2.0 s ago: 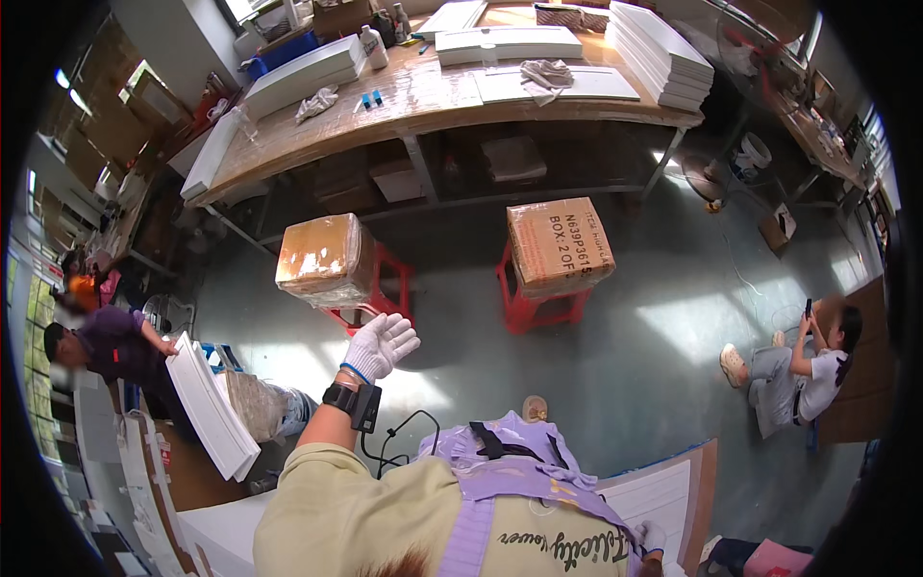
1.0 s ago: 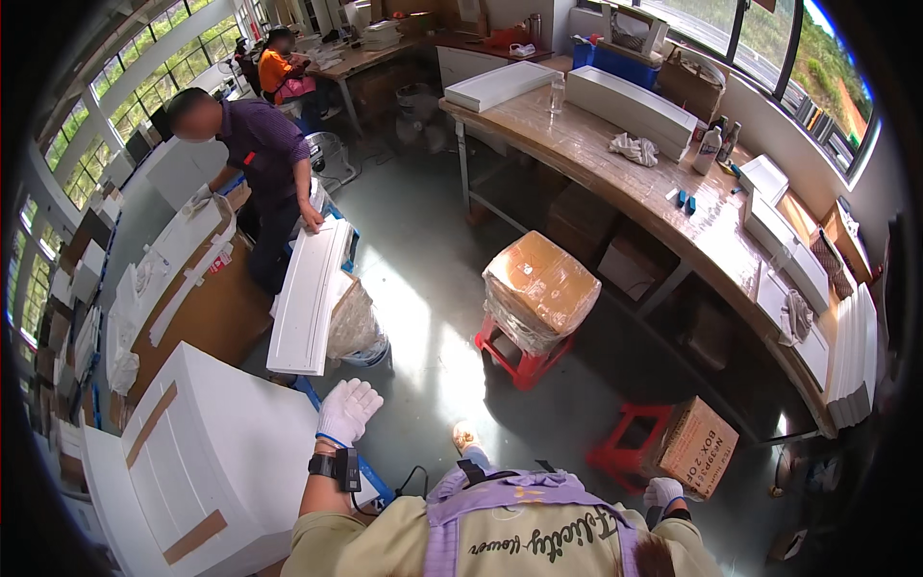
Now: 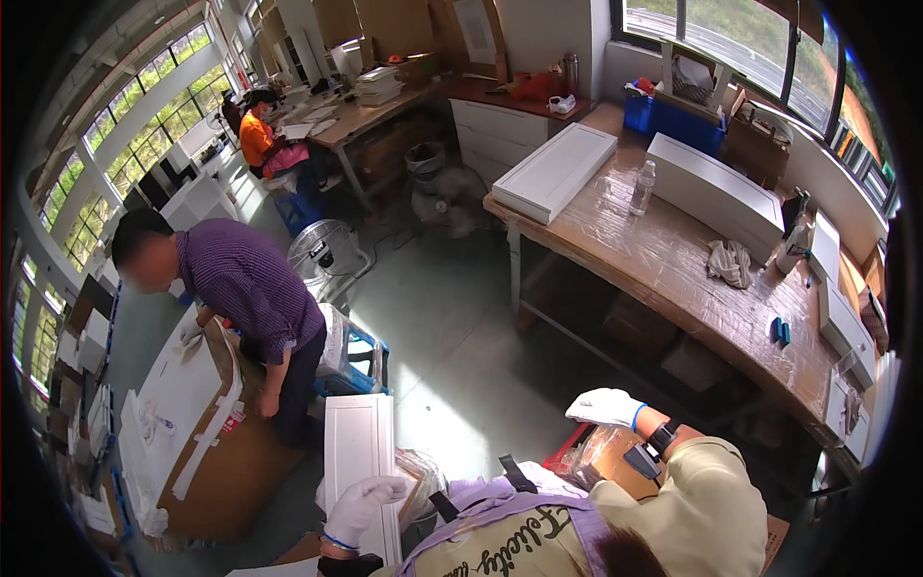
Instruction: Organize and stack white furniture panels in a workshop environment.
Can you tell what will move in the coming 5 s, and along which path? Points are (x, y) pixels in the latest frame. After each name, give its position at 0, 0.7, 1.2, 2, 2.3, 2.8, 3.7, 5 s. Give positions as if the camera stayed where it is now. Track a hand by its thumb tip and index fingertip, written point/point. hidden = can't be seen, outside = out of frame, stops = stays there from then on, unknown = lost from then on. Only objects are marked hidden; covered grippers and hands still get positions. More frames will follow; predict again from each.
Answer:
bundle of long white drawer-front panels: (557, 170) (557, 170) (557, 170) (557, 170) (557, 172) (549, 166) (570, 153) (571, 166)
left hand: (385, 488)/(395, 480) (444, 324)/(464, 327) (468, 247)/(475, 253) (495, 188)/(493, 203) (507, 192)/(495, 207) (492, 186)/(491, 202) (501, 182)/(492, 154) (512, 180)/(476, 164)
right hand: (573, 415)/(573, 417) (491, 344)/(485, 347) (497, 277)/(500, 286) (562, 234)/(563, 228) (558, 248)/(558, 230) (535, 233)/(532, 221) (628, 140)/(633, 146) (635, 107)/(629, 114)

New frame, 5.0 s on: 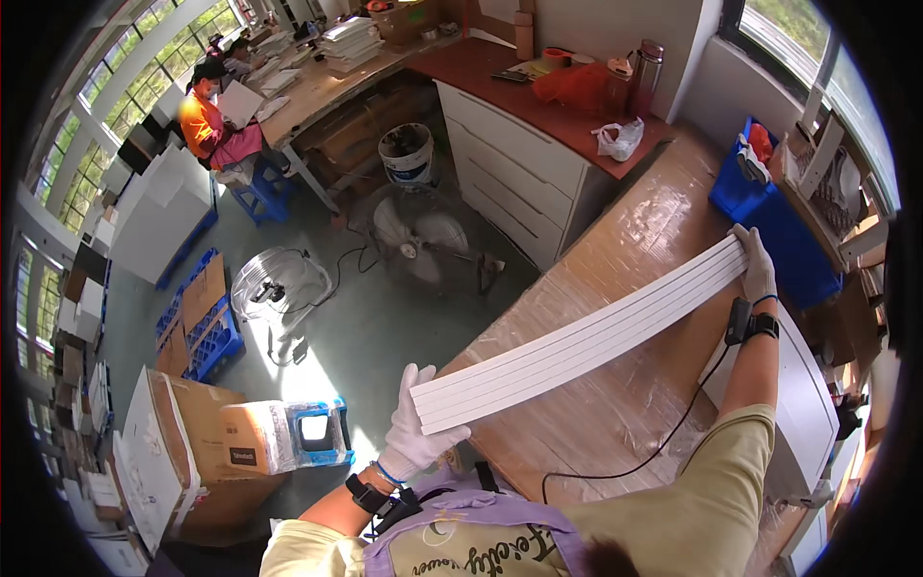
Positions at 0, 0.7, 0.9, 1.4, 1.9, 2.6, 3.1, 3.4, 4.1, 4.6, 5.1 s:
bundle of long white drawer-front panels: (600, 339) (602, 343) (599, 349) (595, 347) (514, 359) (358, 483) (333, 546) (342, 565) outside outside outside
left hand: (463, 431)/(404, 368) (474, 429)/(431, 381) (462, 414)/(452, 394) (464, 421)/(454, 400) (388, 465)/(374, 434) (293, 569)/(292, 553) outside outside outside outside outside
right hand: (754, 228)/(735, 227) (740, 241)/(715, 235) (726, 257)/(706, 250) (716, 268)/(698, 262) (670, 254)/(652, 251) (461, 316)/(445, 326) (283, 383)/(291, 394) (252, 421)/(263, 429) (258, 562)/(275, 559) outside outside

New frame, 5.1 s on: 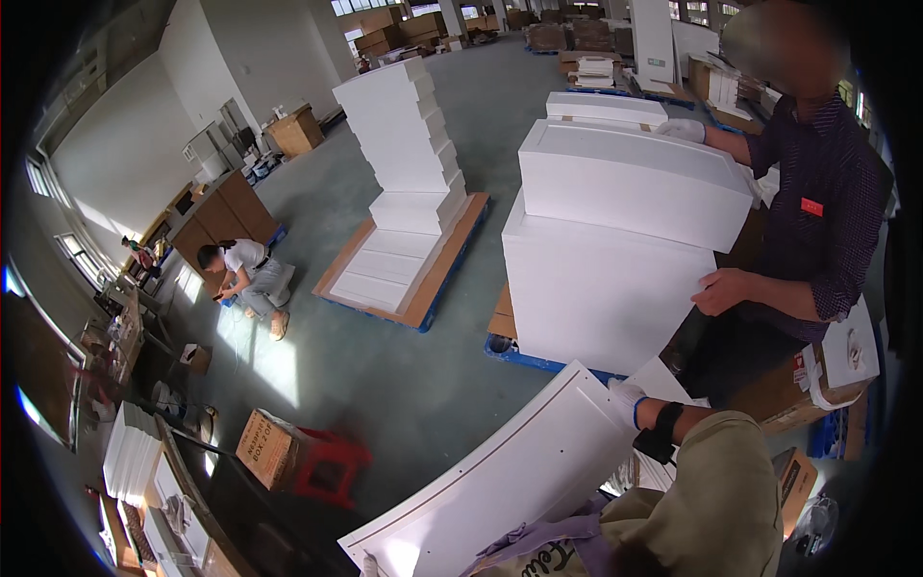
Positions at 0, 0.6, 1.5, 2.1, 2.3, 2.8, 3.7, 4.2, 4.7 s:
bundle of long white drawer-front panels: (498, 480) (445, 402) (371, 311) (363, 253) (365, 244) (380, 225) (409, 215) (431, 209) (435, 206)
left hand: (387, 564)/(374, 550) (339, 455)/(339, 453) (278, 340)/(288, 350) (295, 271)/(304, 285) (302, 251)/(311, 265) (322, 229)/(327, 245) (362, 206)/(363, 217) (391, 194)/(385, 206) (398, 191)/(395, 201)
right hand: (609, 387)/(611, 396) (548, 322)/(547, 341) (468, 257)/(471, 274) (443, 205)/(433, 217) (453, 203)/(444, 214) (459, 188)/(449, 201) (480, 200)/(478, 212) (489, 212)/(496, 213) (490, 206)/(491, 214)

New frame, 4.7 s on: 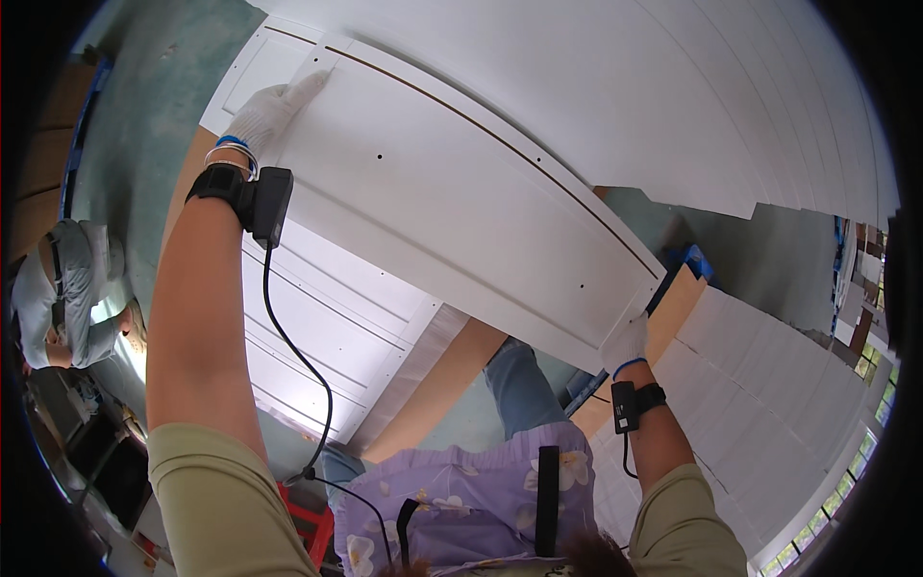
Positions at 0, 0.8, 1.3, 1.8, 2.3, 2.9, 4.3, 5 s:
bundle of long white drawer-front panels: (483, 213) (482, 212) (460, 211) (384, 151) (366, 147) (362, 150) (371, 156) (369, 155)
left hand: (322, 79)/(305, 104) (370, 221)/(381, 222) (340, 216)/(358, 221) (256, 169)/(280, 165) (252, 152)/(272, 155) (250, 146)/(266, 152) (240, 152)/(259, 158) (241, 152)/(261, 153)
right hand: (632, 305)/(615, 301) (653, 289)/(620, 286) (642, 307)/(611, 297) (563, 273)/(584, 256) (581, 241)/(558, 244) (535, 301)/(512, 300) (467, 305)/(470, 293) (471, 301)/(464, 291)

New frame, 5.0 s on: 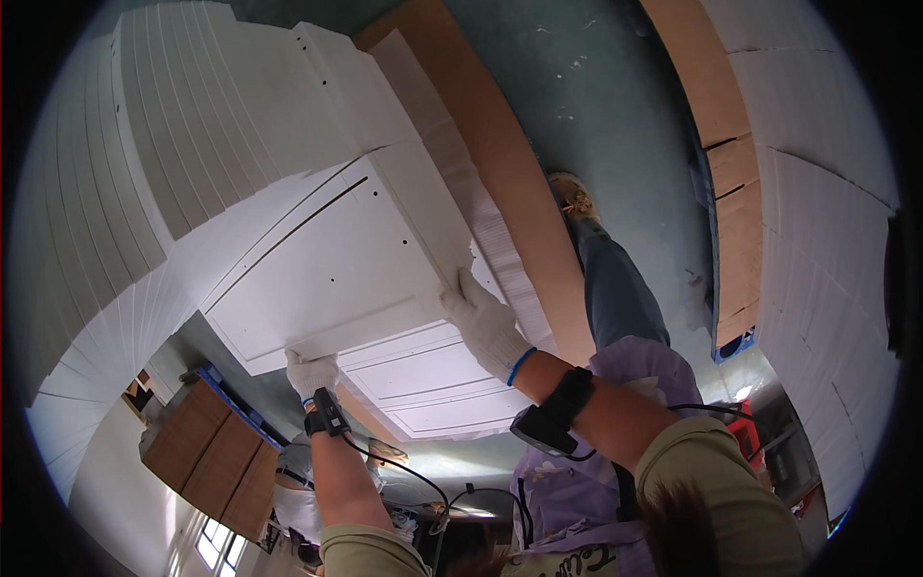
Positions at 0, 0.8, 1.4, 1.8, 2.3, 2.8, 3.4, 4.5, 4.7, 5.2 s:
left hand: (286, 348)/(297, 333) (286, 349)/(297, 334) (286, 345)/(299, 329) (259, 349)/(257, 365) (253, 347)/(261, 353) (256, 346)/(261, 354) (352, 305)/(298, 291) (417, 248)/(357, 223) stops
right hand: (444, 294)/(458, 273) (444, 289)/(453, 274) (449, 286)/(460, 255) (472, 265)/(480, 229) (492, 253)/(495, 223) (488, 259)/(490, 230) (469, 299)/(466, 259) (454, 286)/(442, 264) stops

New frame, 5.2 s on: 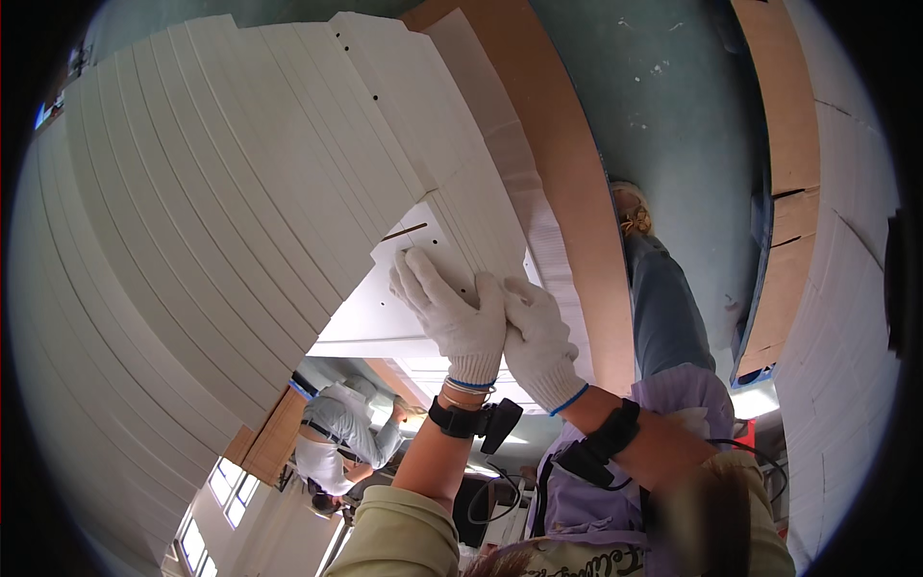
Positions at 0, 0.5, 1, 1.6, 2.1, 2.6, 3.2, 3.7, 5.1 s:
bundle of long white drawer-front panels: (369, 314) (368, 306) (356, 298) (356, 296) (364, 294) (362, 274) stops
left hand: (475, 280)/(414, 253) (455, 315)/(392, 298) (463, 341)/(404, 324) (386, 336)/(397, 324) (394, 333)/(405, 318) (476, 438)/(492, 420) (561, 368)/(569, 341) (540, 297)/(536, 280) (560, 251)/(513, 266)
right hand: (510, 322)/(497, 298) (501, 319)/(495, 298) (520, 310)/(505, 321) (497, 314)/(477, 319) (509, 314)/(488, 315) (444, 352)/(423, 315) (472, 297)/(414, 296) (465, 293)/(406, 299) (442, 298)/(393, 301)

